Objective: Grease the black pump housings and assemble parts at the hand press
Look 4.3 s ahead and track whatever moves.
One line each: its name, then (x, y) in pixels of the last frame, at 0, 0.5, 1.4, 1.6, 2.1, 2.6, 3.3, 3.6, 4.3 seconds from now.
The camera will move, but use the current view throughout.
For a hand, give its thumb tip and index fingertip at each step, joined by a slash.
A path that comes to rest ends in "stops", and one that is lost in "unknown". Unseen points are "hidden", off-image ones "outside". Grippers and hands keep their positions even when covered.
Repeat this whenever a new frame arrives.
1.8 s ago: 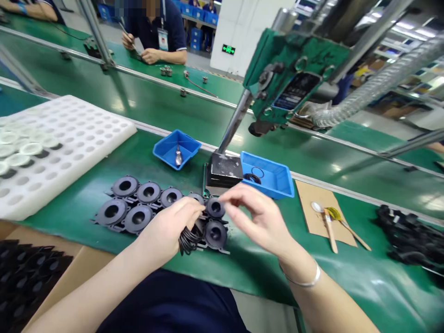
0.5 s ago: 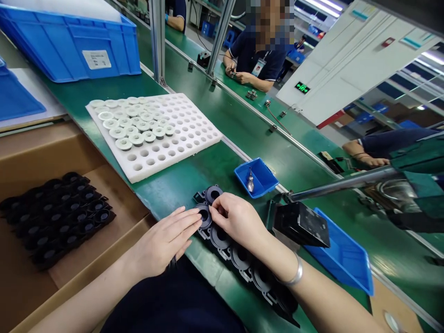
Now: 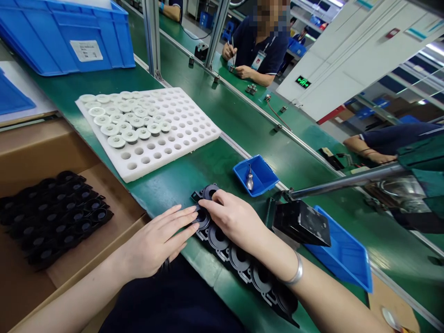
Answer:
bunch of black rubber O-rings: (165, 265) (168, 267) (195, 293) (175, 290) (187, 294) (192, 298) (219, 293) (218, 315) (216, 316)
left hand: (179, 238)/(199, 227) (176, 236)/(201, 228) (206, 262)/(221, 236) (192, 250)/(209, 230) (201, 260)/(221, 249) (200, 261)/(218, 250) (225, 268)/(240, 249) (225, 288)/(247, 264) (219, 282)/(244, 271)
right hand: (209, 208)/(203, 203) (221, 229)/(217, 229) (221, 265)/(227, 266) (230, 233)/(232, 239) (231, 229)/(226, 224) (241, 250)/(237, 248) (231, 326)/(236, 314) (251, 317)/(252, 307) (250, 249)/(252, 254)

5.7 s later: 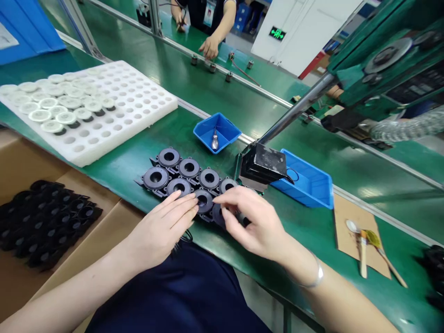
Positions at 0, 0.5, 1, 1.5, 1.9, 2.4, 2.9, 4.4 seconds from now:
bunch of black rubber O-rings: (184, 239) (196, 260) (205, 266) (189, 265) hidden hidden hidden (227, 257)
left hand: (185, 223)/(200, 211) (209, 239)/(216, 232) (206, 245)/(225, 224) (203, 235)/(219, 222) (206, 233)/(223, 222) (199, 235)/(222, 226) (203, 238)/(222, 226) (234, 229)/(246, 211)
right hand: (218, 220)/(208, 209) (214, 261)/(223, 253) (229, 242)/(237, 240) (228, 203)/(234, 208) (235, 206)/(224, 199) (247, 228)/(240, 228) (243, 240)/(230, 232) (267, 229)/(270, 239)

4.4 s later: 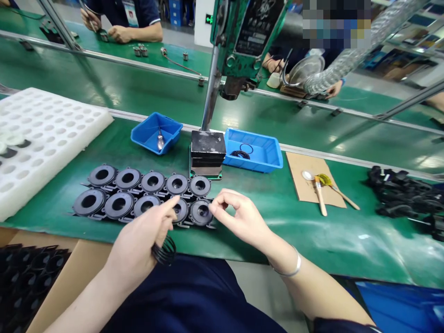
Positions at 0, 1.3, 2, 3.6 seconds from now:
bunch of black rubber O-rings: (164, 252) hidden hidden (211, 207)
left hand: (171, 220)/(182, 199) (178, 241)/(205, 224) (182, 243)/(205, 223) (224, 192)/(218, 192)
right hand: (211, 207)/(216, 216) (221, 215)/(221, 213) (222, 216)/(221, 219) (203, 245)/(211, 180)

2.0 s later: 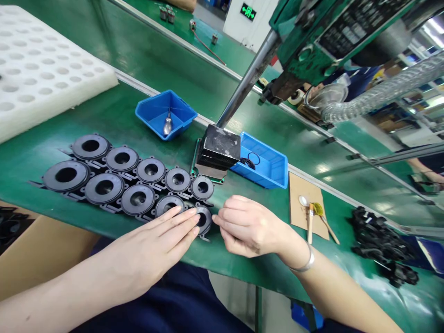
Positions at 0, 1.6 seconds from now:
left hand: (169, 248)/(200, 231) (234, 205)/(226, 203)
right hand: (222, 229)/(219, 231) (191, 254)/(219, 186)

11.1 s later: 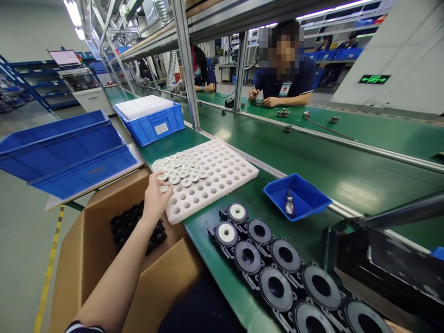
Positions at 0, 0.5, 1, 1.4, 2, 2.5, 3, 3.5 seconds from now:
white impeller rotor with dark magnet: hidden (170, 182) (227, 226) (236, 234) (240, 246) (235, 230) (229, 217) (238, 211)
white impeller rotor with dark magnet: (164, 188) (160, 189) (212, 230) (220, 237) (222, 251) (222, 246) (215, 232) (224, 221)
left hand: (172, 186)/(165, 175) (172, 180)/(168, 181) (241, 239)/(228, 231) (252, 247)/(238, 240) (240, 252)/(245, 234) (234, 221)/(240, 214) (226, 212)/(233, 205) (255, 216)/(250, 200)

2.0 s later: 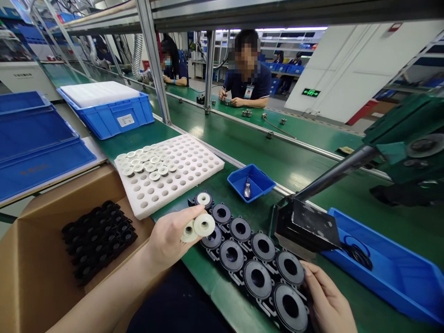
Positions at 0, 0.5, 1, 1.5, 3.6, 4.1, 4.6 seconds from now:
white impeller rotor with dark magnet: (204, 225) (202, 214) (197, 203) (204, 197) (221, 211) stops
white impeller rotor with dark magnet: (188, 232) (189, 229) (184, 218) (191, 206) (211, 234) stops
pair of white impeller rotors: hidden hidden hidden hidden (137, 168) (143, 168) (192, 212)
left hand: (202, 228)/(202, 209) (198, 203)/(203, 197) (191, 197)/(198, 191) (214, 196)/(212, 185) (145, 170)/(140, 172) (152, 167)/(149, 165) (207, 214)/(200, 210)

